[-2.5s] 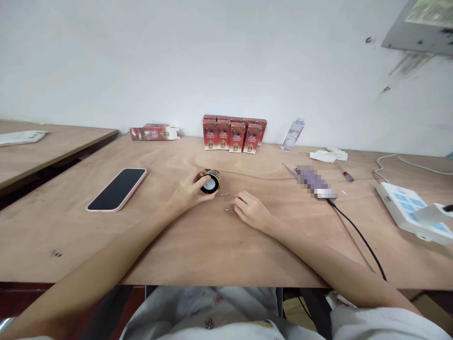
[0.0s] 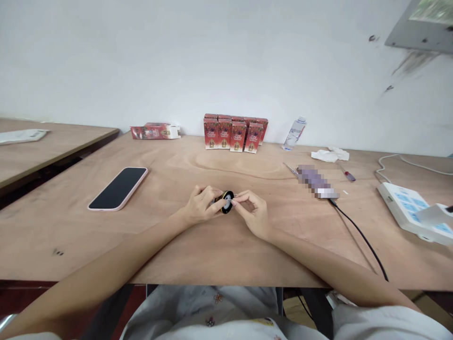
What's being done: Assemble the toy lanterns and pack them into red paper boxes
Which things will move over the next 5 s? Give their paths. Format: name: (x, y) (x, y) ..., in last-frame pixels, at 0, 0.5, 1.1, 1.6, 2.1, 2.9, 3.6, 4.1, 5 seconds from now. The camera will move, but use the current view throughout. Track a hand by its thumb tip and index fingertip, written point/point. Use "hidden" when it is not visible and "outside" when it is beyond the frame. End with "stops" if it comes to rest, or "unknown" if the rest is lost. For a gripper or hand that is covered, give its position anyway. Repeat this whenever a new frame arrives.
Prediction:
gold and black toy lantern: (222, 200) (223, 200) (223, 202) (222, 203) (222, 205) (222, 205) (211, 174) (215, 182) (224, 194)
thin wire lantern handle: (231, 200) (231, 200) (231, 200) (231, 200) (231, 200) (231, 200) (231, 200) (244, 204) (248, 196)
left hand: (226, 206)/(225, 203) (228, 206)/(225, 202) (226, 208)/(226, 205) (224, 209)/(225, 206) (225, 212)/(224, 208) (226, 210)/(225, 208) (199, 166)/(196, 166) (203, 175)/(208, 181) (212, 184)/(220, 193)
right hand: (234, 202)/(235, 205) (232, 205)/(236, 210) (233, 205)/(235, 209) (231, 206)/(232, 209) (230, 209)/(229, 198) (230, 208)/(230, 199) (233, 208)/(224, 207) (248, 194)/(239, 193) (252, 198)/(245, 196)

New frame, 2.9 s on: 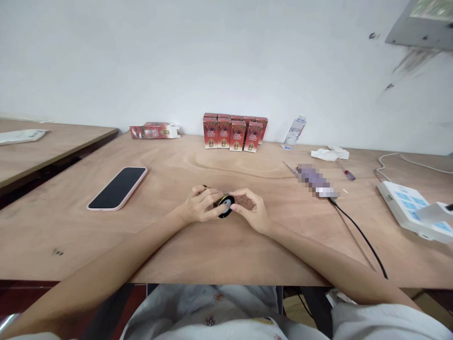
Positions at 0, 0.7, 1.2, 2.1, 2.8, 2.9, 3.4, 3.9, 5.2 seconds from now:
gold and black toy lantern: (222, 204) (210, 173) (214, 182) (223, 194) (224, 200) (223, 202) (223, 202) (223, 204) (222, 183)
thin wire lantern handle: hidden (231, 198) (243, 204) (246, 196) (246, 201) (246, 203) (244, 205) (244, 206) (245, 184)
left hand: (226, 210)/(225, 207) (198, 166)/(195, 166) (202, 175)/(208, 181) (211, 184)/(220, 192) (214, 186)/(214, 199) (215, 186)/(215, 199) (215, 187)/(215, 198) (217, 186)/(216, 199) (210, 178)/(213, 179)
right hand: (230, 207)/(230, 199) (232, 207)/(224, 206) (247, 193)/(238, 193) (251, 197)/(244, 195) (249, 196)/(241, 193) (247, 198)/(241, 196) (247, 204)/(242, 207) (246, 205)/(243, 210) (248, 188)/(250, 184)

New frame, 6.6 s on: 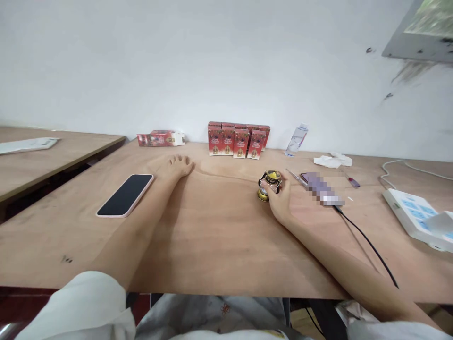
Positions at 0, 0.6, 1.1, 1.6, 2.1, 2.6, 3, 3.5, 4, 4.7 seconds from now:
red paper lantern box: (161, 139) (161, 134) (166, 127) (226, 158) (247, 177) (249, 177) (257, 176) (250, 180) (245, 182) (246, 185)
left hand: (193, 163)/(187, 161) (182, 151)/(179, 147) (180, 146)/(182, 145) (208, 200)/(211, 192) (225, 221)/(231, 223) (230, 209)/(231, 195) (228, 205)/(234, 197) (227, 209)/(237, 201) (235, 213)/(241, 201) (231, 208)/(238, 203)
right hand: (264, 182)/(277, 172) (255, 213)/(250, 213) (254, 214)/(248, 213) (247, 209)/(246, 192) (243, 211)/(239, 193) (249, 206)/(237, 193) (251, 200)/(242, 197) (245, 202)/(241, 198) (243, 205)/(239, 194) (239, 204)/(243, 202)

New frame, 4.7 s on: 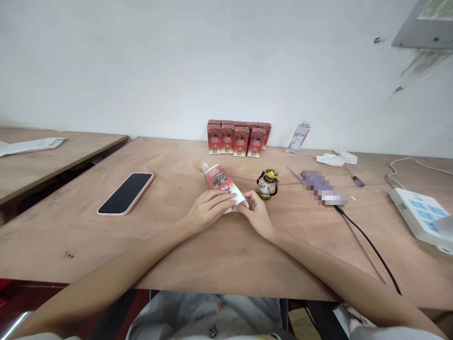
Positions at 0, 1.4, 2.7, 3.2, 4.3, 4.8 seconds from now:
red paper lantern box: (224, 187) (215, 192) (213, 195) (210, 200) stops
left hand: (228, 207)/(235, 203) (226, 205)/(235, 199) (233, 211)/(235, 202) (227, 214)/(228, 208) (231, 231)/(232, 213) (232, 232)/(233, 213)
right hand: (236, 203)/(241, 201) (232, 210)/(236, 198) (236, 203)/(235, 202) (239, 213)/(232, 204) (234, 218)/(241, 212) (232, 218)/(239, 211)

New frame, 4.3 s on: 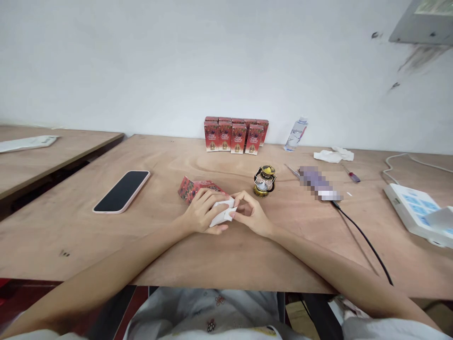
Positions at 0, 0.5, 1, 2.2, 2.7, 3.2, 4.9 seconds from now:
gold and black toy lantern: (264, 181) (264, 181) (264, 181) (264, 181) (248, 177) (215, 169) (219, 193)
red paper lantern box: (208, 198) (209, 199) (216, 204) (215, 201) (220, 204) (221, 207) hidden
left hand: (228, 228)/(229, 209) (229, 229)/(230, 209) (228, 244)/(233, 227) (221, 203)/(199, 171) (221, 207)/(201, 182) (225, 207)/(203, 184) unknown
right hand: (231, 215)/(238, 208) (229, 215)/(236, 208) (231, 233)/(223, 194) (255, 188)/(260, 175) unknown

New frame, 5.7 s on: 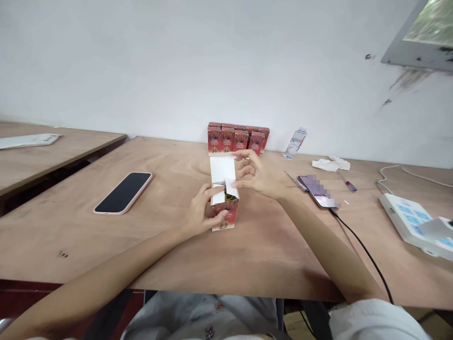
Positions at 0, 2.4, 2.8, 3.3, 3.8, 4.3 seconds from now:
red paper lantern box: (224, 208) (275, 149) (269, 147) stops
red paper lantern box: (214, 140) (214, 140) (214, 140) (212, 140) (209, 141) (226, 192)
left hand: (225, 210)/(224, 189) (209, 152)/(203, 145) (213, 143)/(212, 141) unknown
right hand: (233, 187)/(234, 157) (268, 159)/(277, 153) (265, 155)/(270, 152) (269, 156)/(280, 153) (254, 176)/(259, 169) (241, 204)/(241, 187)

